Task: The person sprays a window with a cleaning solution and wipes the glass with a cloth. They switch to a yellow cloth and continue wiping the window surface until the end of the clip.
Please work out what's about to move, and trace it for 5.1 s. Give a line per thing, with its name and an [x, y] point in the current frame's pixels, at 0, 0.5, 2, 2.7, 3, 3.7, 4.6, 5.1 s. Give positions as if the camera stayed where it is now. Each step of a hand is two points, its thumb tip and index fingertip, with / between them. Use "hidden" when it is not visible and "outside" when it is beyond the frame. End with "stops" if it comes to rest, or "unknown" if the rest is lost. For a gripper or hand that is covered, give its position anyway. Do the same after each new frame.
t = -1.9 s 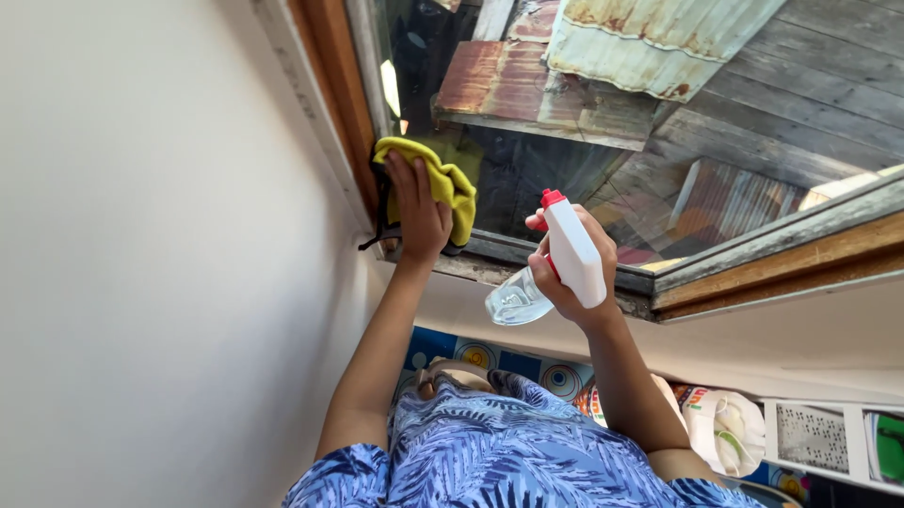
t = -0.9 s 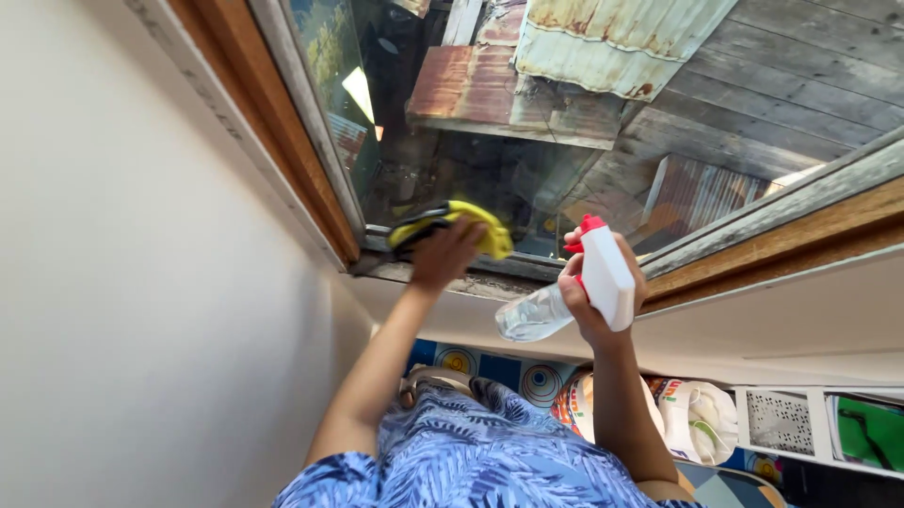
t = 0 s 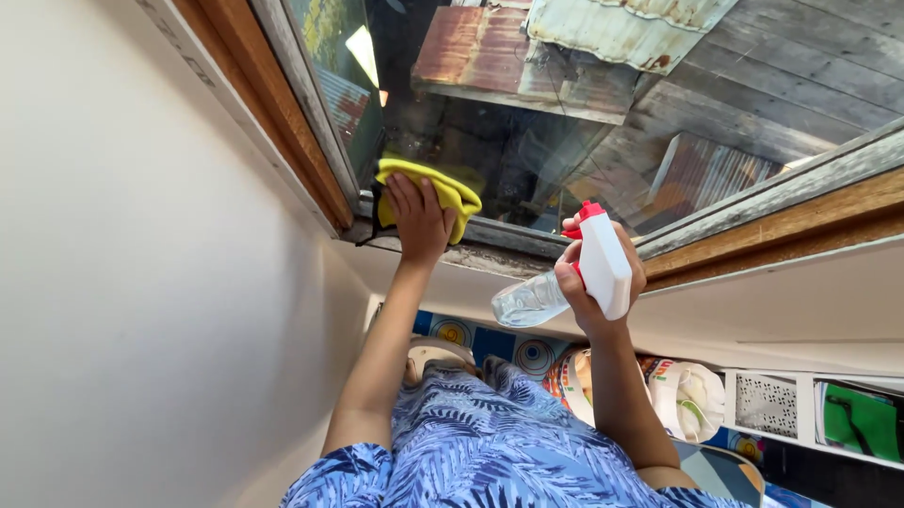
yellow cloth with black trim: [425, 199] [369, 68] [375, 188] [412, 171] [407, 167] [465, 177] [426, 103] [446, 177]
spray bottle with red nozzle: [578, 278] [577, 282] [514, 262] [542, 244] [556, 255] [598, 299] [635, 307] [641, 309]
left hand: [453, 202]/[426, 171] [423, 77]/[348, 6] [411, 189]/[363, 156] [448, 191]/[411, 145] [450, 181]/[404, 136] [503, 201]/[492, 156] [498, 126]/[447, 47] [491, 188]/[468, 146]
right hand: [555, 263]/[572, 225] [562, 261]/[574, 234] [489, 245]/[499, 229] [517, 228]/[527, 221] [535, 235]/[542, 222] [576, 282]/[582, 274] [612, 290]/[620, 262] [621, 290]/[627, 262]

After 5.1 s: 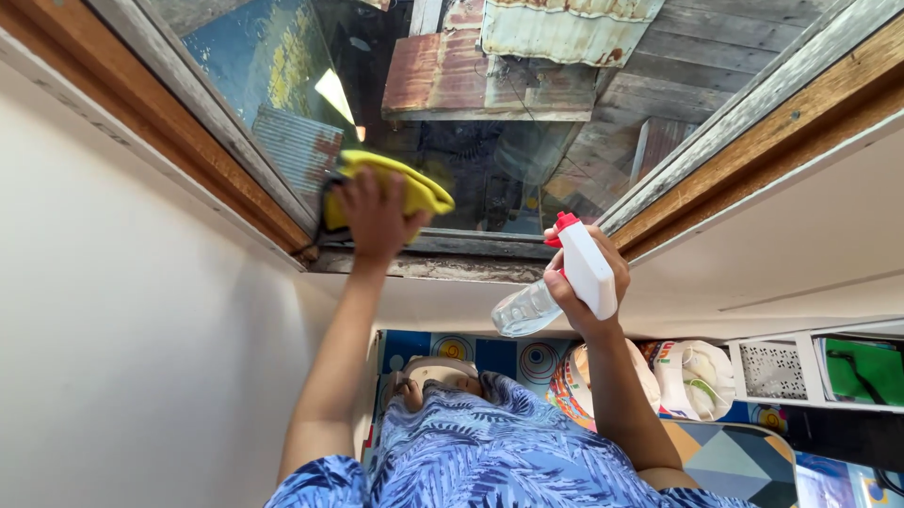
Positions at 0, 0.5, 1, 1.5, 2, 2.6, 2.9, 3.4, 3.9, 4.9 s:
yellow cloth with black trim: [384, 193] [457, 202] [460, 165] [447, 183] [412, 206] [338, 129] [366, 229] [310, 145] [374, 227] [337, 224]
spray bottle with red nozzle: [566, 286] [586, 283] [602, 280] [593, 280] [594, 283] [568, 285] [562, 287] [531, 281] [516, 277] [488, 286]
left hand: [431, 197]/[399, 161] [492, 207]/[467, 170] [508, 178]/[496, 131] [489, 209]/[498, 171] [455, 220]/[405, 186] [391, 127]/[308, 80] [374, 211]/[321, 202] [329, 112]/[243, 95] [360, 210]/[313, 218] [356, 206]/[303, 192]
right hand: [543, 271]/[548, 244] [562, 267]/[567, 242] [577, 263]/[582, 244] [570, 264]/[574, 240] [577, 263]/[580, 243] [547, 267]/[551, 243] [538, 274]/[543, 261] [503, 274]/[508, 265] [489, 268]/[492, 248] [461, 278]/[462, 257]

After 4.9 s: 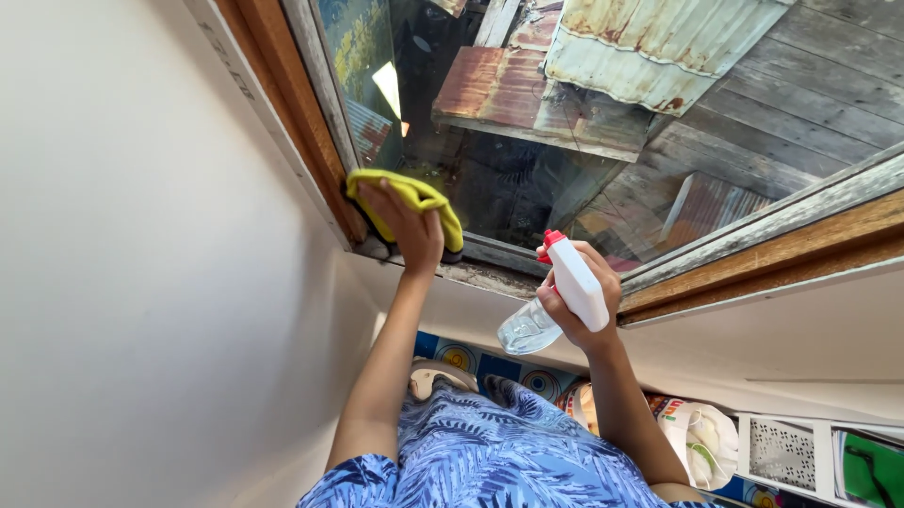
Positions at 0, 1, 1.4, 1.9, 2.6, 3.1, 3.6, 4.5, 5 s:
yellow cloth with black trim: [405, 212] [393, 192] [366, 114] [381, 166] [385, 169] [414, 103] [448, 136] [394, 135] [490, 171]
spray bottle with red nozzle: [561, 302] [535, 302] [541, 297] [522, 296] [517, 296] [520, 288] [542, 303] [553, 303] [583, 313]
left hand: [426, 198]/[382, 174] [422, 180]/[380, 150] [420, 122]/[355, 64] [429, 163]/[368, 118] [432, 164]/[377, 124] [473, 142]/[444, 70] [494, 157]/[469, 97] [459, 135]/[408, 70] [539, 181]/[519, 128]
right hand: [536, 289]/[538, 268] [510, 286]/[515, 262] [520, 278]/[528, 251] [498, 280]/[507, 262] [495, 280]/[504, 249] [501, 270]/[512, 243] [525, 284]/[534, 259] [533, 284]/[539, 267] [566, 295]/[575, 268]

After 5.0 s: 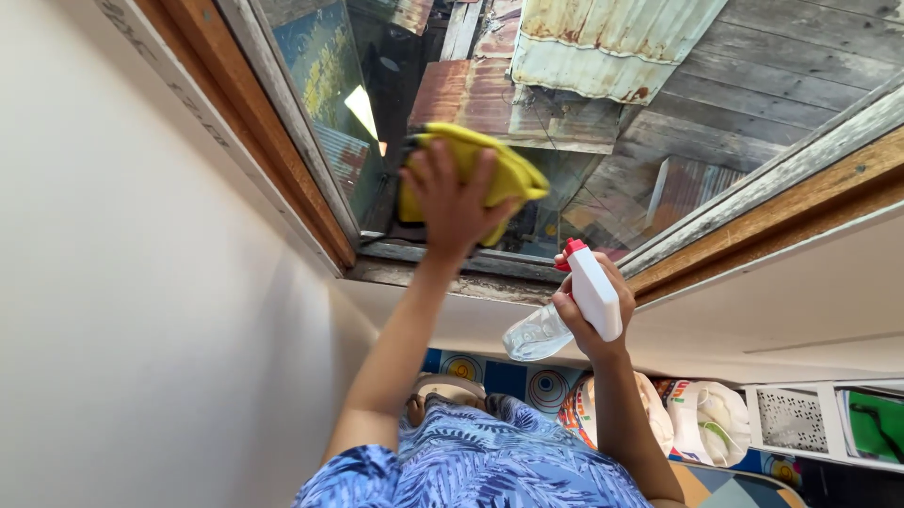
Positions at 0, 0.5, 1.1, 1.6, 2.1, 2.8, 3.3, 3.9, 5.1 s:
yellow cloth with black trim: [466, 183] [512, 145] [458, 188] [430, 220] [404, 241] [445, 184] [445, 217] [411, 223] [366, 197]
spray bottle with red nozzle: [572, 309] [610, 310] [626, 284] [582, 278] [529, 280] [545, 267] [553, 275] [565, 275] [522, 274]
left hand: [515, 187]/[488, 140] [569, 162]/[527, 98] [511, 198]/[475, 147] [463, 215]/[429, 180] [424, 228]/[394, 208] [499, 209]/[475, 164] [486, 236]/[490, 207] [448, 226]/[426, 193] [408, 197]/[357, 164]
right hand: [554, 294]/[559, 266] [595, 288]/[599, 280] [603, 269]/[609, 267] [564, 263]/[568, 251] [510, 265]/[512, 243] [527, 253]/[532, 241] [536, 258]/[545, 237] [546, 258]/[557, 246] [510, 258]/[512, 247]

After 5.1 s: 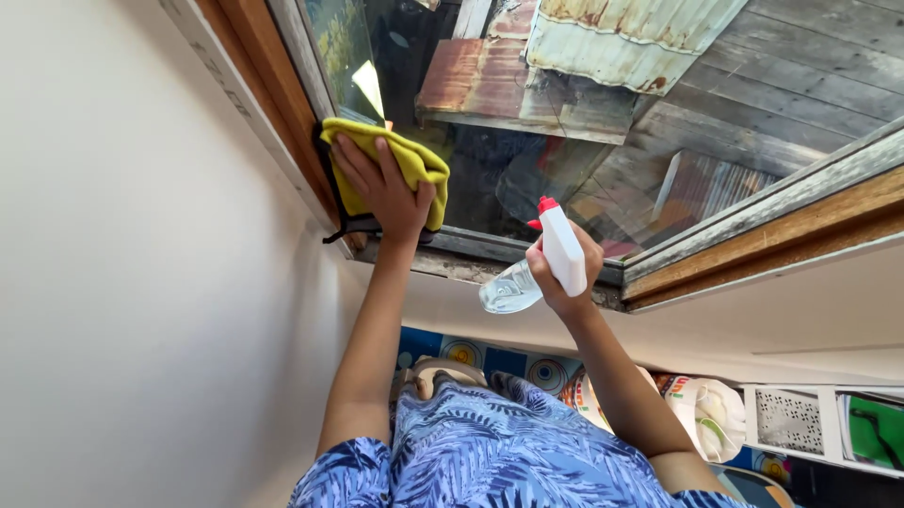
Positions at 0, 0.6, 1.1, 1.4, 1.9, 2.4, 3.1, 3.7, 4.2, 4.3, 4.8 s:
yellow cloth with black trim: [384, 176] [417, 133] [354, 47] [495, 5] [410, 105] [476, 146] [489, 160] [581, 127] [528, 33] [594, 67] [474, 123]
spray bottle with red nozzle: [544, 265] [598, 251] [608, 253] [654, 276] [664, 291] [672, 294] [669, 275] [677, 275] [696, 276] [698, 275] [704, 287]
left hand: [428, 179]/[377, 141] [473, 143]/[419, 81] [432, 40]/outside [588, 5]/outside [472, 91]/[395, 33] [530, 136]/[503, 71] [544, 158]/[506, 109] [642, 146]/[617, 67] [632, 31]/outside [673, 84]/outside [541, 115]/[463, 49]
right hand: [532, 247]/[535, 237] [580, 223]/[604, 166] [593, 222]/[619, 162] [631, 245]/[678, 185] [654, 255]/[685, 209] [657, 260]/[694, 214] [669, 239]/[701, 189] [671, 240]/[712, 194] [680, 245]/[727, 205] [681, 244]/[727, 204] [692, 257]/[723, 219]

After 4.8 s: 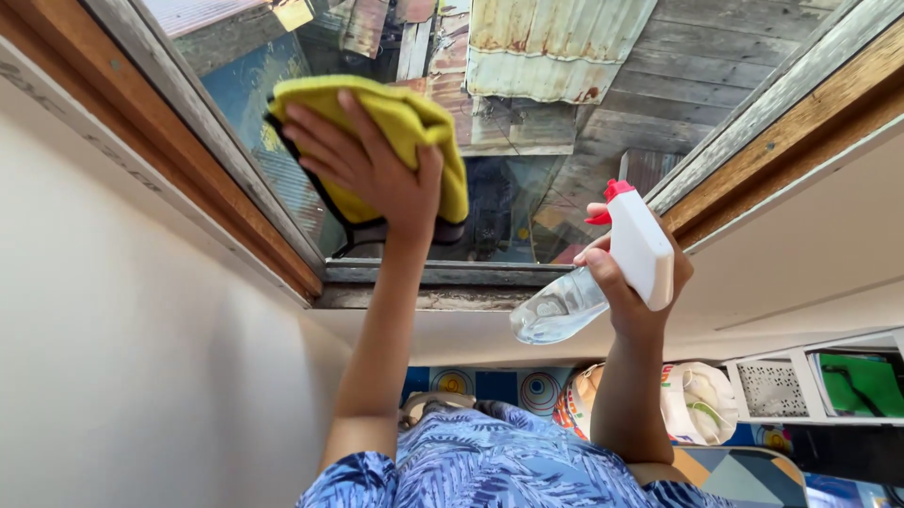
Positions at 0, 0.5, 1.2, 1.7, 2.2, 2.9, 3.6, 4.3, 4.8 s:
yellow cloth with black trim: [374, 158] [451, 196] [476, 183] [478, 134] [337, 134] [407, 124] [461, 91] [536, 98] [529, 129]
spray bottle with red nozzle: [607, 272] [632, 279] [617, 283] [621, 286] [605, 285] [619, 290] [625, 283] [673, 296] [675, 298]
left hand: [435, 142]/[349, 95] [504, 204]/[454, 154] [523, 181]/[509, 140] [538, 145]/[501, 80] [409, 125]/[311, 82] [489, 131]/[410, 60] [550, 93]/[492, 6] [623, 113]/[598, 29] [595, 162]/[604, 92]
right hand: [590, 247]/[611, 208] [616, 257]/[642, 205] [604, 260]/[632, 215] [611, 262]/[640, 222] [590, 266]/[618, 216] [607, 268]/[637, 220] [609, 257]/[641, 213] [665, 268]/[704, 227] [668, 271]/[707, 232]

